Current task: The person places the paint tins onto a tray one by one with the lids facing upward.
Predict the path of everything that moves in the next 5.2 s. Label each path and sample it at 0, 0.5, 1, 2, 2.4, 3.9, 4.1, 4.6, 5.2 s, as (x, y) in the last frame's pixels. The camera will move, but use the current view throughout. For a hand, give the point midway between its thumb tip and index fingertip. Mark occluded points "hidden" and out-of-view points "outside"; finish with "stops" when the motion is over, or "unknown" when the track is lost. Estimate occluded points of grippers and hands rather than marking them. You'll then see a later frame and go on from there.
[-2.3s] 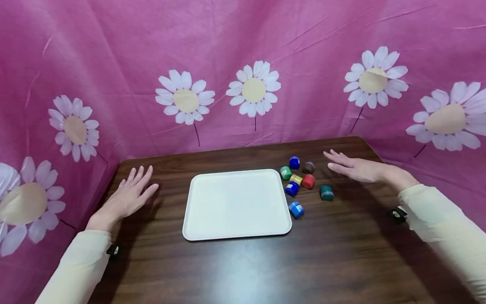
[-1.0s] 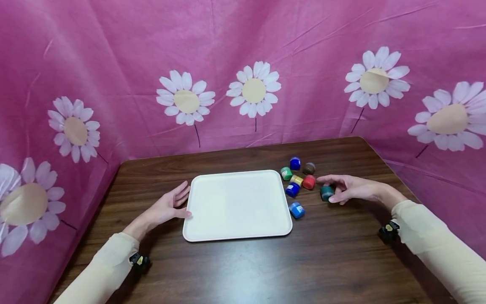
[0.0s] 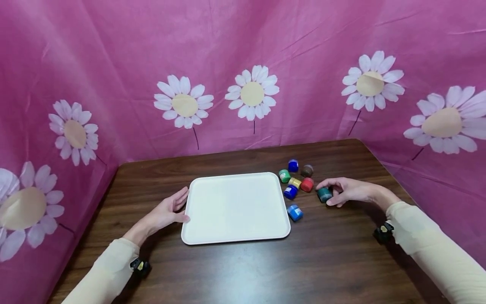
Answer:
dark green paint tin: (324, 194) (323, 194) (323, 193) (311, 180) (302, 177) (237, 170) (230, 171) (218, 172) (206, 183)
right hand: (329, 197) (328, 197) (328, 196) (316, 182) (306, 179) (238, 172) (231, 172) (220, 173) (206, 184)

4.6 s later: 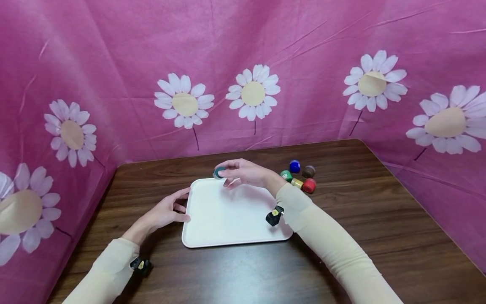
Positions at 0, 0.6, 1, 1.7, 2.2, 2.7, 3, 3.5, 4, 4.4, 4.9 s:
dark green paint tin: (219, 173) (206, 184) (203, 187) stops
right hand: (221, 173) (207, 185) (204, 187) (204, 189) (204, 188) (204, 189) (204, 188) (208, 186) (221, 180) (246, 177) (293, 192)

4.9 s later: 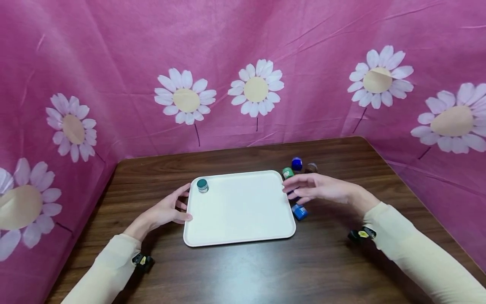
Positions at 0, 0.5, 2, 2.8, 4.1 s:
right hand: (295, 190) (314, 203) (304, 213) stops

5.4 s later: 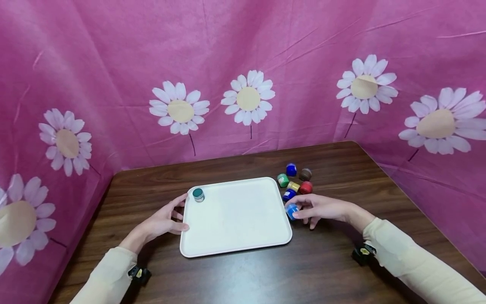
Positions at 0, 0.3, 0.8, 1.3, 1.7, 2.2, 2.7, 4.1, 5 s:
light blue paint tin: (292, 212) (287, 210) (274, 206) (266, 205) (256, 204) (240, 202) (224, 192) (220, 191) (218, 191)
right hand: (296, 212) (290, 211) (278, 208) (270, 210) (261, 208) (241, 205) (224, 195) (220, 194) (220, 194)

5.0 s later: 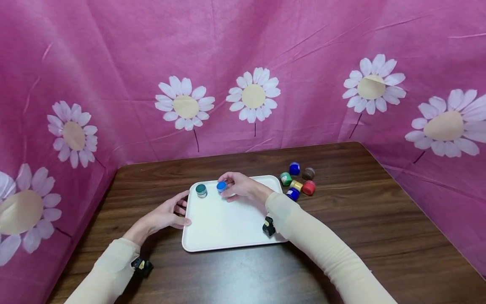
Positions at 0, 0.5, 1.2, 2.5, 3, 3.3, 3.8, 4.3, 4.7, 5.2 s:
right hand: (223, 191) (222, 190) (222, 187) (239, 182) (274, 165) (292, 163) (301, 186) (299, 194) (293, 204) (293, 207)

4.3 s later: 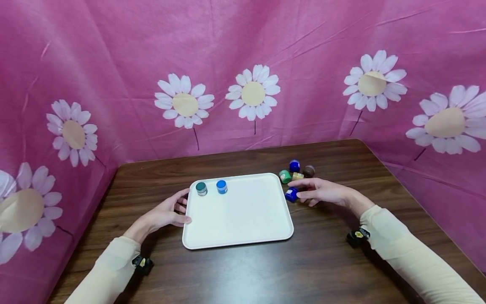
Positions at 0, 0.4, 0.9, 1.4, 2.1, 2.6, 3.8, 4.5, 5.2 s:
dark blue paint tin: (292, 195) (292, 197) (292, 197) (293, 197) (292, 197) (287, 189) (259, 176) (253, 176) (250, 177)
right hand: (299, 192) (293, 202) (293, 205) (294, 207) (293, 207) (287, 197) (256, 175) (252, 177) (250, 179)

